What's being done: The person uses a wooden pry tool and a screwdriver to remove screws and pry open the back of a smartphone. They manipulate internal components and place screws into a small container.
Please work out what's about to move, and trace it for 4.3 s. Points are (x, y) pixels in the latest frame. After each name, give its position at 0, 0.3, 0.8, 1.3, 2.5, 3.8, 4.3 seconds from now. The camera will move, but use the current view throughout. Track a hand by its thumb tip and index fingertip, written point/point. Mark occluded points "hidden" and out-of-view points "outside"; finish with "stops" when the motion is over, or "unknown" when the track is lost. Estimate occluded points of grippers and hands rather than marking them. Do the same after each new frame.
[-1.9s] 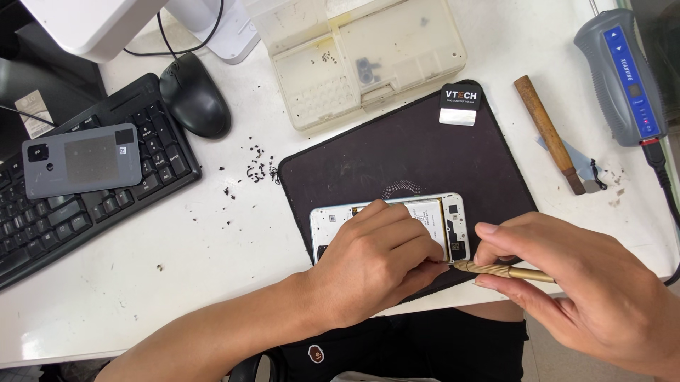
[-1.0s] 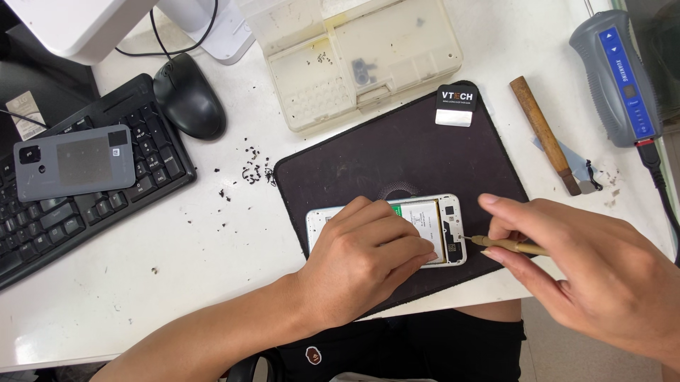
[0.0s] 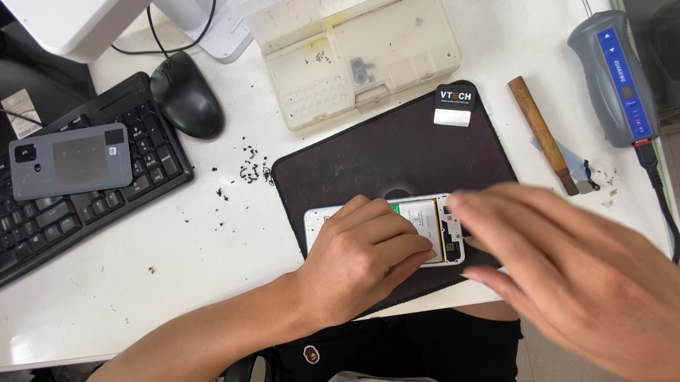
brass precision screwdriver: (480, 245) (499, 244) (522, 236) (529, 218) hidden (522, 227) (524, 260)
left hand: (427, 262)/(424, 252) (427, 261)/(425, 251) (432, 261)/(432, 250) (432, 256)/(428, 250) (427, 260)/(424, 248) (433, 253)/(435, 241) (427, 255)/(427, 245)
right hand: (485, 284)/(470, 197) (494, 276)/(481, 199) (510, 250)/(526, 183) (515, 230)/(533, 170) (492, 246)/(437, 216) (507, 238)/(520, 164) (509, 273)/(510, 209)

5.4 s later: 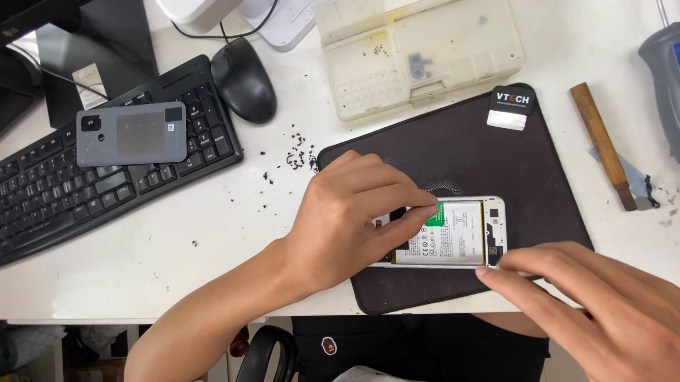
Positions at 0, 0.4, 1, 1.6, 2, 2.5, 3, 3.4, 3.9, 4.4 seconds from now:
brass precision screwdriver: hidden hidden (605, 278) (600, 273) (621, 244) (653, 219) (675, 209) (644, 173) (655, 183) (670, 197)
light blue smartphone with exposed battery: (425, 231) (425, 231) (425, 231) (425, 231) (425, 231) (425, 231) (425, 231) (436, 232) (436, 216) (377, 203)
left hand: (428, 217)/(427, 208) (435, 228)/(434, 221) (473, 273)/(467, 265) (485, 268)/(483, 259) (367, 61)/(362, 54) (366, 71)/(366, 58) (342, 77)/(366, 36) (410, 282)/(428, 207) (370, 230)/(401, 198) (368, 221)/(368, 194)
right hand: (528, 316)/(487, 268) (534, 304)/(493, 245) (554, 296)/(568, 225) (549, 279)/(582, 202) (578, 233)/(637, 166) (623, 215)/(671, 164) (622, 203)/(623, 179) (598, 208)/(590, 167) (533, 167)/(527, 134) (662, 101)/(660, 63)

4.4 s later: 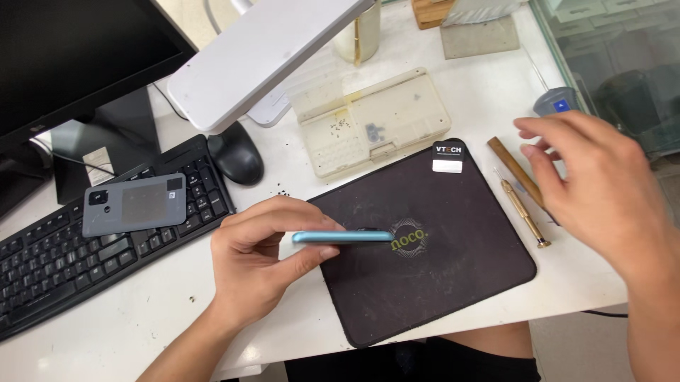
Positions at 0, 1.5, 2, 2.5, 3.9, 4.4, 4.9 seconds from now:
light blue smartphone with exposed battery: (342, 237) (384, 240) stops
left hand: (334, 249)/(331, 227) (389, 260)/(375, 231) (388, 262)/(375, 234) (389, 261)/(374, 234) (386, 264)/(374, 240) stops
right hand: (530, 151)/(522, 127) (453, 223)/(450, 210) (443, 246)/(430, 228) (444, 247)/(425, 233) (481, 244)/(466, 239) (490, 245)/(466, 238) (502, 242)/(478, 233)

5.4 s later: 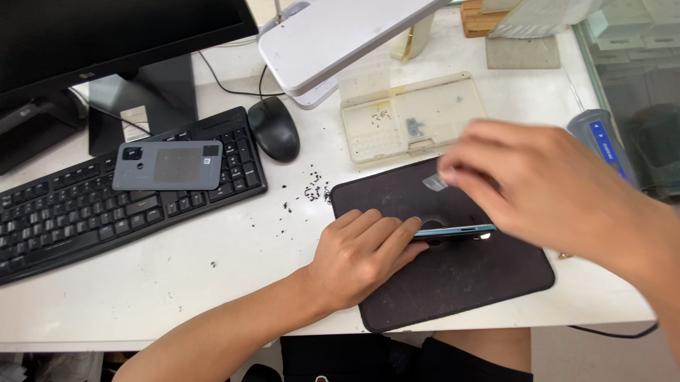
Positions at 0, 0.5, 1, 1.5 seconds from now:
SIM card tray: (435, 183) (399, 150) (364, 119) (364, 119)
SIM ejector pin: (484, 236) (485, 232) (485, 229) (493, 185)
right hand: (458, 183)/(458, 177) (359, 120)/(359, 103) (504, 244)/(495, 216) (525, 192)/(533, 188)

